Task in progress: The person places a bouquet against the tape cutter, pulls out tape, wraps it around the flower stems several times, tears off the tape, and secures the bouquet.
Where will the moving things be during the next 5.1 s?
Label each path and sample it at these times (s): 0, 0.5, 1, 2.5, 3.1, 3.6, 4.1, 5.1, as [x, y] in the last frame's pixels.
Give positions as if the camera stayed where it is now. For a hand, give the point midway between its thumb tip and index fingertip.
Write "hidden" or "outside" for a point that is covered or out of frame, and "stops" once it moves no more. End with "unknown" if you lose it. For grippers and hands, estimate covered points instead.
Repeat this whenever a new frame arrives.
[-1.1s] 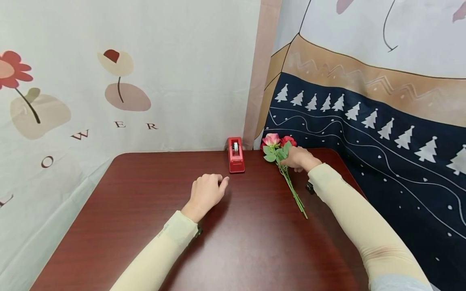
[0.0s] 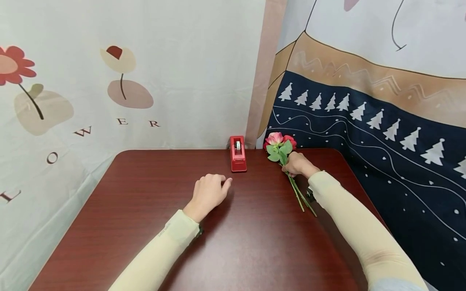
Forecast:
bouquet of red and pink roses: [282, 157] [282, 156] [280, 153] [220, 160] [210, 174] [210, 174] [211, 175] [211, 177]
left hand: [221, 184] [219, 184] [218, 184] [218, 175] [219, 171] stops
right hand: [279, 172] [279, 170] [277, 167] [233, 172] [221, 180] [220, 181] [226, 185] [224, 185]

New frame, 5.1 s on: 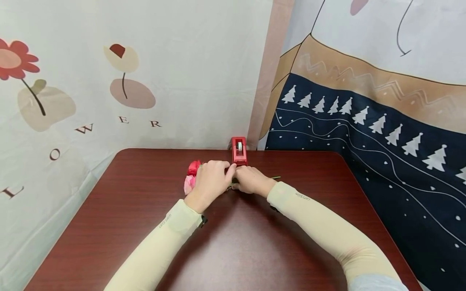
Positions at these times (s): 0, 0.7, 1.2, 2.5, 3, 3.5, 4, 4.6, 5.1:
bouquet of red and pink roses: [213, 178] [214, 177] [214, 180] [219, 185] stops
left hand: [224, 171] [225, 172] [224, 172] [222, 164] [225, 162] stops
right hand: [225, 186] [227, 185] [227, 187] [231, 176] [239, 157] [237, 159] [237, 159] [238, 158] [237, 155]

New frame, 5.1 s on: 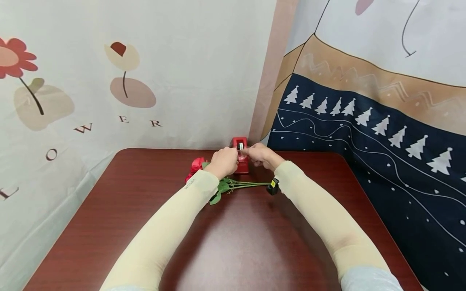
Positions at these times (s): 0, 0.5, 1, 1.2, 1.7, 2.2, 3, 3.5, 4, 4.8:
bouquet of red and pink roses: [221, 185] [221, 185] [221, 185] [221, 185] [221, 185] [221, 185] [211, 177] stops
strip of clear tape: [241, 153] [242, 154] [242, 159] [242, 161] [242, 166] [244, 167] [243, 170] [243, 173] stops
left hand: [230, 164] [229, 164] [229, 164] [229, 163] [229, 163] [230, 163] [230, 191] [228, 187] stops
right hand: [239, 156] [238, 160] [239, 168] [240, 171] [239, 177] [240, 180] [239, 184] [239, 185] stops

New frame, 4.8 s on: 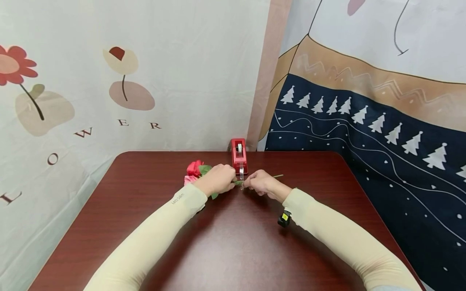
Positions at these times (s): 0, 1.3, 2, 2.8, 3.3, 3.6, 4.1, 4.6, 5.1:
right hand: [237, 188] [233, 187] [237, 183] [237, 189] [240, 176] stops

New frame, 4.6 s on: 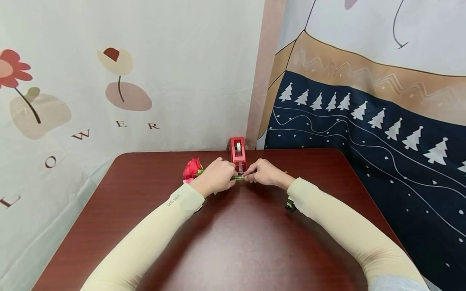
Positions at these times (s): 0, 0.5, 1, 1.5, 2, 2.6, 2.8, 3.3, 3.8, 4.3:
bouquet of red and pink roses: [207, 175] [208, 177] [207, 177] [206, 176] [205, 176] [204, 176] [205, 177] [210, 184] [211, 184] [206, 172]

